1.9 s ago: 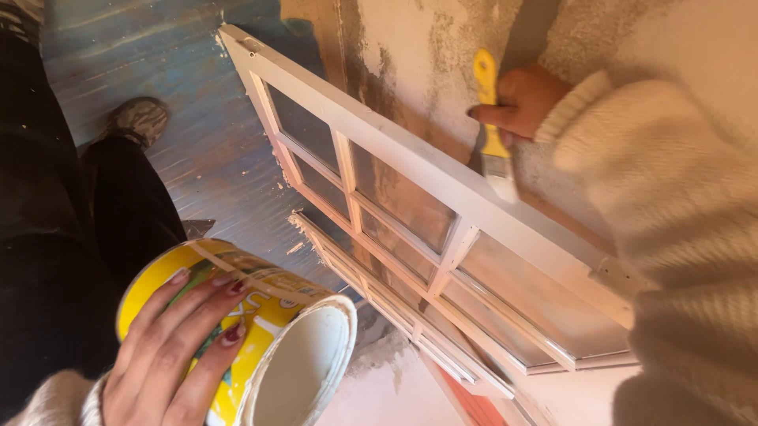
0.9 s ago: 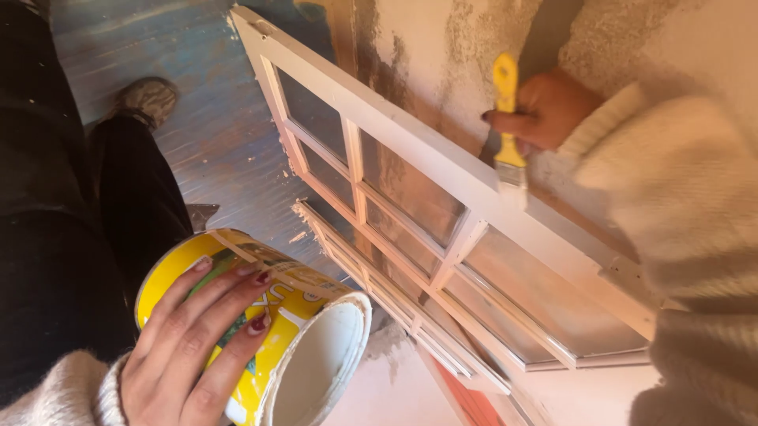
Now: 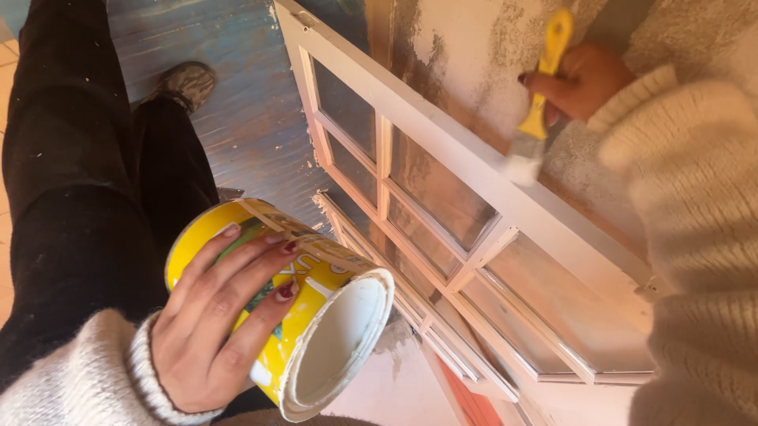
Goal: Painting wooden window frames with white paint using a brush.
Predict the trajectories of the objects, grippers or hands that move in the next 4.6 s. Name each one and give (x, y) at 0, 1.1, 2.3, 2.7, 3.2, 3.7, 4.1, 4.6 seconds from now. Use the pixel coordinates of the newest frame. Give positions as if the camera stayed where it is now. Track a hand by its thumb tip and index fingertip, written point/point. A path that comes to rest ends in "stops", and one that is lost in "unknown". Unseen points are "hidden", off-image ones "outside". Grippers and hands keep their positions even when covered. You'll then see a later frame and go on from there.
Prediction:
yellow can of white paint: (280, 305) (280, 305) (305, 315) (375, 395) outside outside outside outside
yellow-handled paintbrush: (540, 97) (493, 80) (563, 91) outside outside outside outside (627, 342)
left hand: (283, 328)/(279, 307) (293, 312)/(295, 289) (355, 342)/(314, 288) (403, 402)/(413, 384) outside outside outside outside
right hand: (480, 75)/(484, 87) (481, 59)/(496, 78) (576, 41)/(582, 54) outside outside/(571, 414) outside outside outside/(677, 330)

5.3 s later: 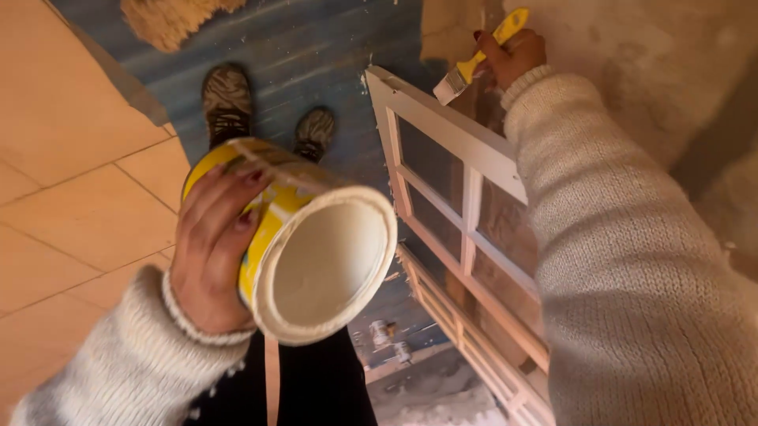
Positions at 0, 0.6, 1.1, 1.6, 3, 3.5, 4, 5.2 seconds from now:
yellow can of white paint: (290, 240) (264, 201) (267, 205) (264, 211) (264, 195) (260, 181) (258, 180) (263, 228)
yellow-handled paintbrush: (480, 57) (495, 70) (459, 56) (471, 71) (447, 46) (400, 35) (395, 46) (452, 52)
left hand: (299, 238)/(257, 220) (266, 202)/(238, 187) (269, 209)/(248, 198) (270, 215)/(245, 203) (257, 198)/(241, 186) (252, 189)/(230, 178) (251, 191)/(228, 178) (269, 234)/(211, 215)
right hand: (482, 40)/(484, 51) (491, 58)/(496, 71) (445, 41)/(463, 56) (464, 63)/(471, 74) (432, 26)/(450, 39) (396, 20)/(402, 30) (388, 30)/(399, 47) (447, 40)/(460, 46)

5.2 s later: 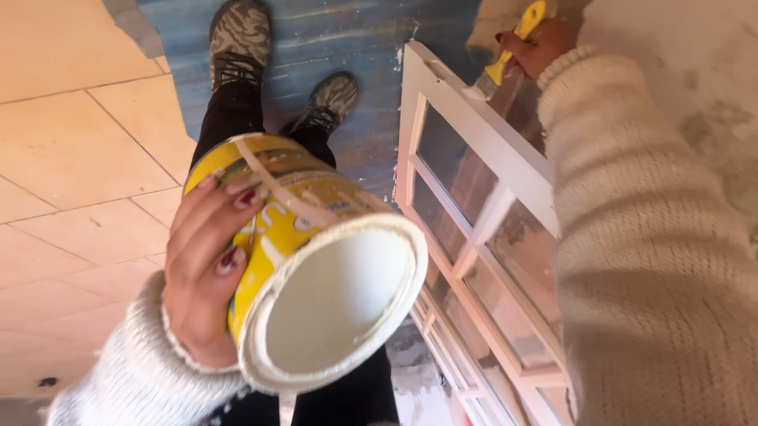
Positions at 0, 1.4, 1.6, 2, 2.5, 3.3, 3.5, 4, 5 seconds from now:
yellow can of white paint: (306, 260) outside outside outside outside hidden hidden hidden outside
yellow-handled paintbrush: (506, 54) (553, 114) (613, 168) outside outside outside outside outside outside
left hand: (306, 260)/(253, 245) outside outside unknown
right hand: (505, 40)/(515, 49) (547, 107)/(557, 127) (605, 153)/(621, 176) outside outside outside outside outside outside

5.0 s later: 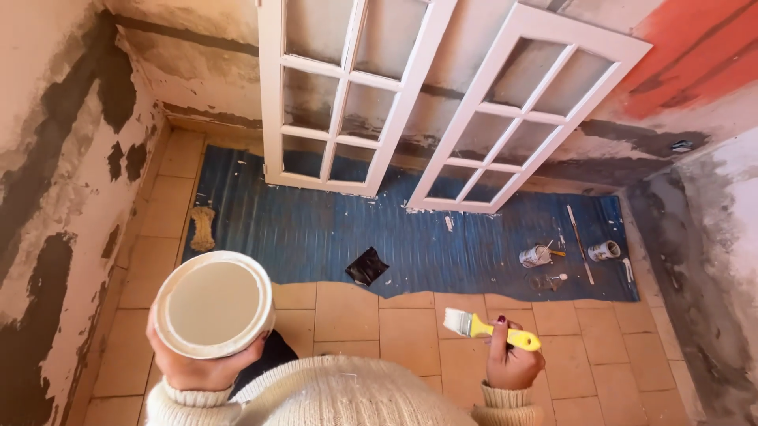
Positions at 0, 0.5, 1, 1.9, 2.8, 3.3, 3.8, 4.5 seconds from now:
yellow can of white paint: (214, 305) (193, 374) outside outside outside outside outside outside
yellow-handled paintbrush: (490, 330) (397, 305) (276, 273) (92, 372) outside outside outside outside
left hand: (259, 331)/(168, 290) (242, 400)/(159, 349) outside outside outside/(208, 393) outside outside outside

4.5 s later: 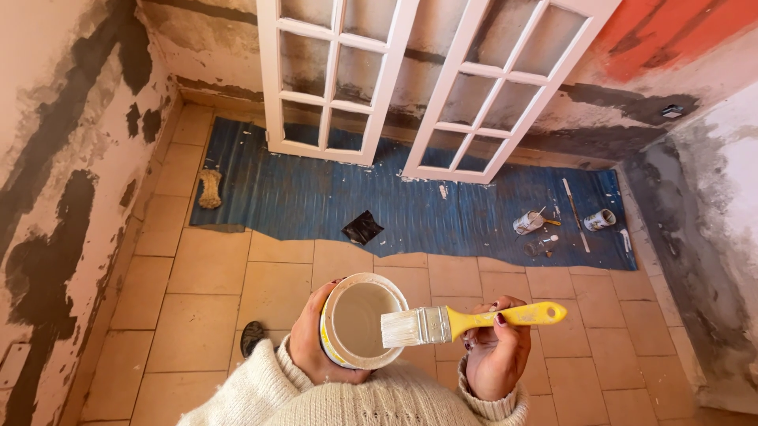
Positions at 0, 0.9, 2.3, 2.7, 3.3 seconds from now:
yellow can of white paint: (362, 321) (383, 326) (574, 171) (630, 191) (672, 206)
yellow-handled paintbrush: (471, 321) (492, 338) hidden hidden (749, 238)
left hand: (370, 369)/(339, 282) (384, 374)/(365, 285) (572, 197)/(561, 143) (632, 218)/(617, 166) (661, 228)/(671, 180)
right hand: (500, 323)/(498, 305) (519, 344)/(520, 326) unknown

